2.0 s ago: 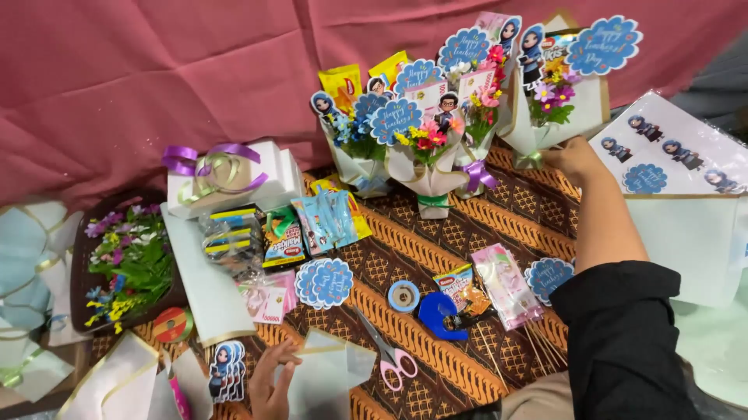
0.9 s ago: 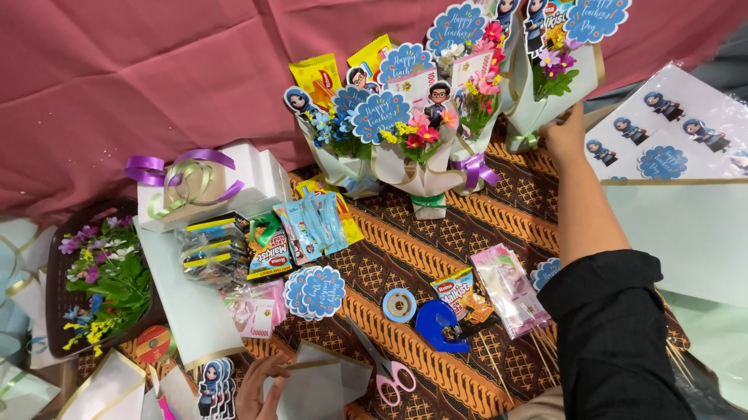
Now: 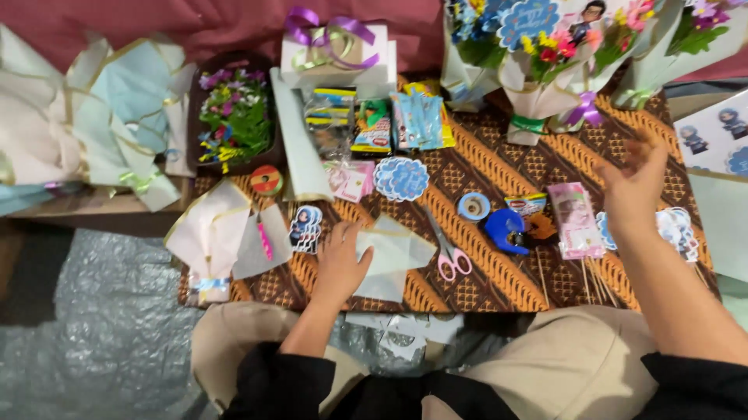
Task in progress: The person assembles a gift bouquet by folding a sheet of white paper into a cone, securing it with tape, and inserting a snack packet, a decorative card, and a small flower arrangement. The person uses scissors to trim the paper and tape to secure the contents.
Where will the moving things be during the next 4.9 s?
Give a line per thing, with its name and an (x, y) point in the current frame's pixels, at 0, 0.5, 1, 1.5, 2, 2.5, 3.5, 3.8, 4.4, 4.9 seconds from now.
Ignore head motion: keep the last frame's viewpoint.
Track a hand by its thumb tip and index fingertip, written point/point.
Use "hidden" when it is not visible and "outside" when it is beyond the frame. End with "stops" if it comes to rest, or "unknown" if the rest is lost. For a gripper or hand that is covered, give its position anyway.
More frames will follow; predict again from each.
small pale blue paper sheets: (388, 257) (377, 238) (374, 249) (377, 269) (382, 248) (377, 266) (370, 266) (366, 274) (364, 261) (446, 179)
pale pink gold-edged paper cone: (210, 237) (210, 237) (210, 237) (210, 237) (210, 237) (210, 237) (210, 237) (176, 272) (171, 225) (272, 223)
left hand: (370, 252)/(360, 222) (349, 266)/(336, 235) (330, 277)/(334, 247) (328, 278)/(327, 268) (314, 287)/(315, 255) (329, 292)/(324, 258) (188, 312)/(126, 307) (190, 314)/(132, 304) (215, 290)/(159, 278) (305, 292)/(277, 258)
right hand: (599, 168)/(638, 130) (374, 285)/(371, 235) (374, 276)/(374, 239) (376, 286)/(370, 267) (390, 265)/(401, 222) (384, 288)/(384, 255) (371, 292)/(375, 265) (374, 295)/(381, 252) (376, 279)/(368, 262) (460, 209)/(457, 184)

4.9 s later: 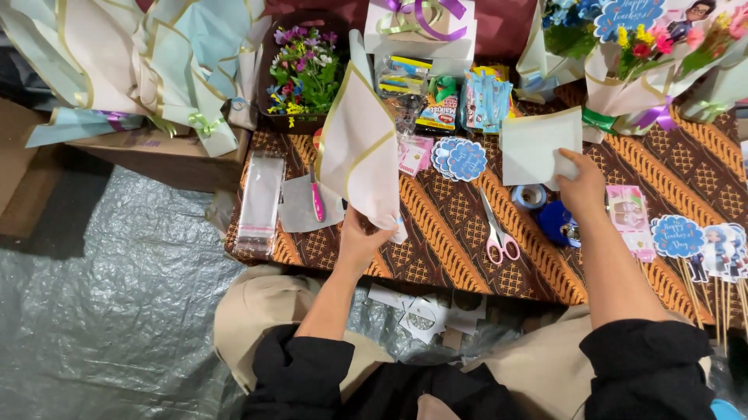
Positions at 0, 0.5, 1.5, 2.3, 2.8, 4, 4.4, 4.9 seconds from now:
pale pink gold-edged paper cone: (362, 157) (438, 180) (461, 188) (459, 188) (449, 185) (450, 200) (456, 207) (463, 205)
left hand: (397, 227)/(369, 191) (449, 238)/(425, 204) (470, 251)/(446, 227) (469, 251)/(447, 227) (463, 248)/(439, 226) (465, 249)/(434, 228) (452, 241)/(418, 213) (512, 226)/(523, 237)
right hand: (557, 178)/(560, 151) (519, 196)/(527, 166) (484, 223)/(487, 227) (484, 224)/(486, 219) (484, 222)/(486, 230) (480, 228)/(482, 232) (499, 221)/(509, 210) (516, 211)/(522, 201)

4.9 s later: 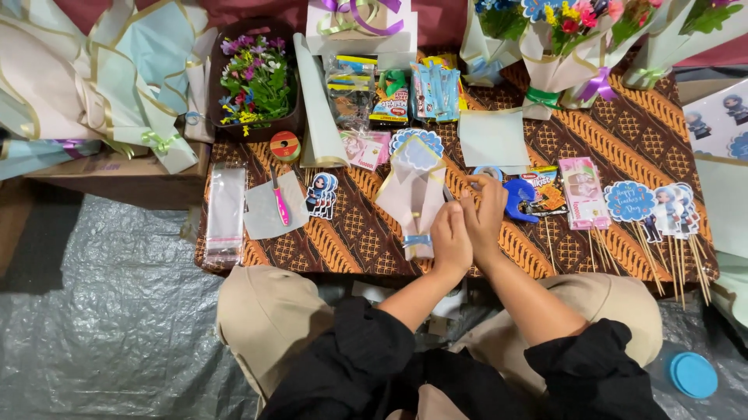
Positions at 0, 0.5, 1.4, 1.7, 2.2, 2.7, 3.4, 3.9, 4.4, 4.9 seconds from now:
pale pink gold-edged paper cone: (413, 195) (413, 195) (413, 195) (413, 195) (413, 195) (413, 195) (416, 195) (411, 183) (417, 177) (412, 175)
left hand: (456, 207)/(469, 217) (471, 172)/(483, 193) (492, 153)/(491, 176) (478, 162)/(485, 190) (510, 173)/(490, 211) (500, 195)/(488, 236) (419, 249)/(404, 239) (418, 245)/(403, 231) stops
right hand: (461, 192)/(466, 183) (471, 186)/(468, 175) (490, 177)/(484, 179) (480, 174)/(472, 167) (484, 160)/(463, 183) (470, 183)/(463, 206) (423, 242)/(443, 229) (424, 241)/(437, 235) (416, 242)/(433, 214) (416, 250)/(427, 226)

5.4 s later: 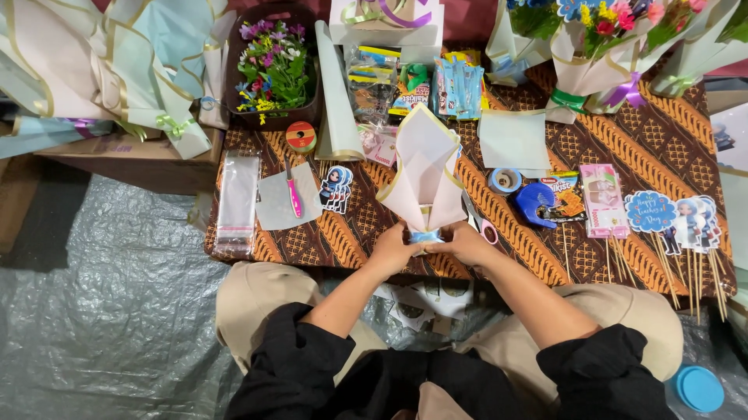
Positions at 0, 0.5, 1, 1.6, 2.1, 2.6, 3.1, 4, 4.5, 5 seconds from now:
pale pink gold-edged paper cone: (424, 178) (426, 177) (430, 178) (437, 180) (437, 179) (436, 178) (439, 178) (435, 170) stops
left hand: (422, 247)/(406, 228) (424, 248)/(407, 227) (426, 241)/(405, 223) (425, 242)/(408, 227) (426, 242)/(410, 229) (427, 241)/(411, 225) (427, 241)/(411, 223) (428, 232)/(408, 216) (431, 233)/(414, 216) (427, 225)/(412, 215)
right hand: (424, 252)/(434, 242) (425, 243)/(437, 223) (429, 244)/(439, 221) (427, 245)/(444, 218) (430, 245)/(444, 215) (426, 243)/(441, 213) (429, 242)/(440, 212) (429, 241)/(447, 209) (427, 235)/(439, 224) (427, 236)/(440, 232)

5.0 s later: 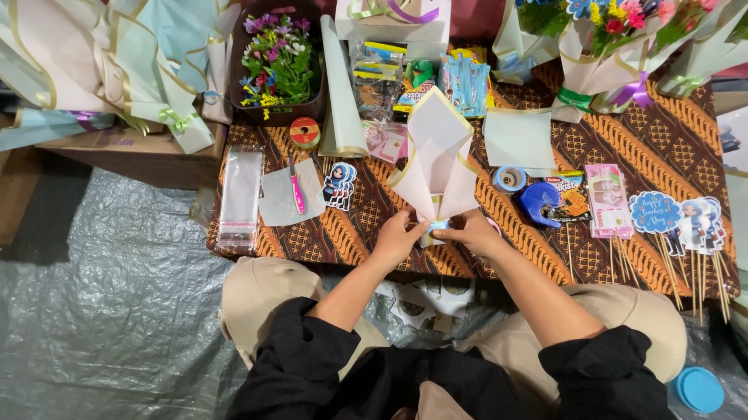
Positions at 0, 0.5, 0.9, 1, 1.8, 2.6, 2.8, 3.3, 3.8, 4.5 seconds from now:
pale pink gold-edged paper cone: (436, 166) (435, 168) (432, 168) (432, 168) (427, 167) (427, 168) (425, 167) (433, 168) (452, 192) (447, 186)
right hand: (430, 233)/(443, 230) (431, 234)/(441, 232) (430, 236)/(440, 222) (430, 236)/(441, 222) (428, 240)/(441, 227) (429, 239)/(443, 232) (431, 238)/(444, 231) (442, 234)/(460, 222) (481, 240)/(491, 202) (538, 234)/(560, 185)

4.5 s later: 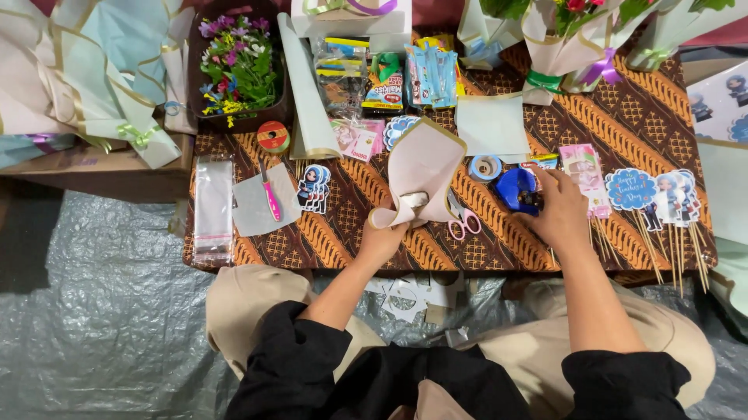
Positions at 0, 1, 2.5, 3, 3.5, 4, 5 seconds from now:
pale pink gold-edged paper cone: (421, 178) (412, 173) (389, 178) stops
light blue ribbon roll: (485, 167) (479, 170) (425, 217) (425, 222) (422, 221) (415, 216) (266, 130)
left hand: (411, 225)/(397, 202) (402, 225)/(392, 210) (412, 226)/(418, 192) (416, 229)/(421, 210) (413, 228)/(415, 213) (403, 224)/(405, 210) (273, 150)/(266, 141)
right hand: (517, 218)/(534, 167) (475, 187)/(468, 165) (438, 229)/(459, 223) (438, 232)/(447, 223) (438, 225)/(441, 215) (433, 225)/(430, 210) (456, 209)/(455, 188)

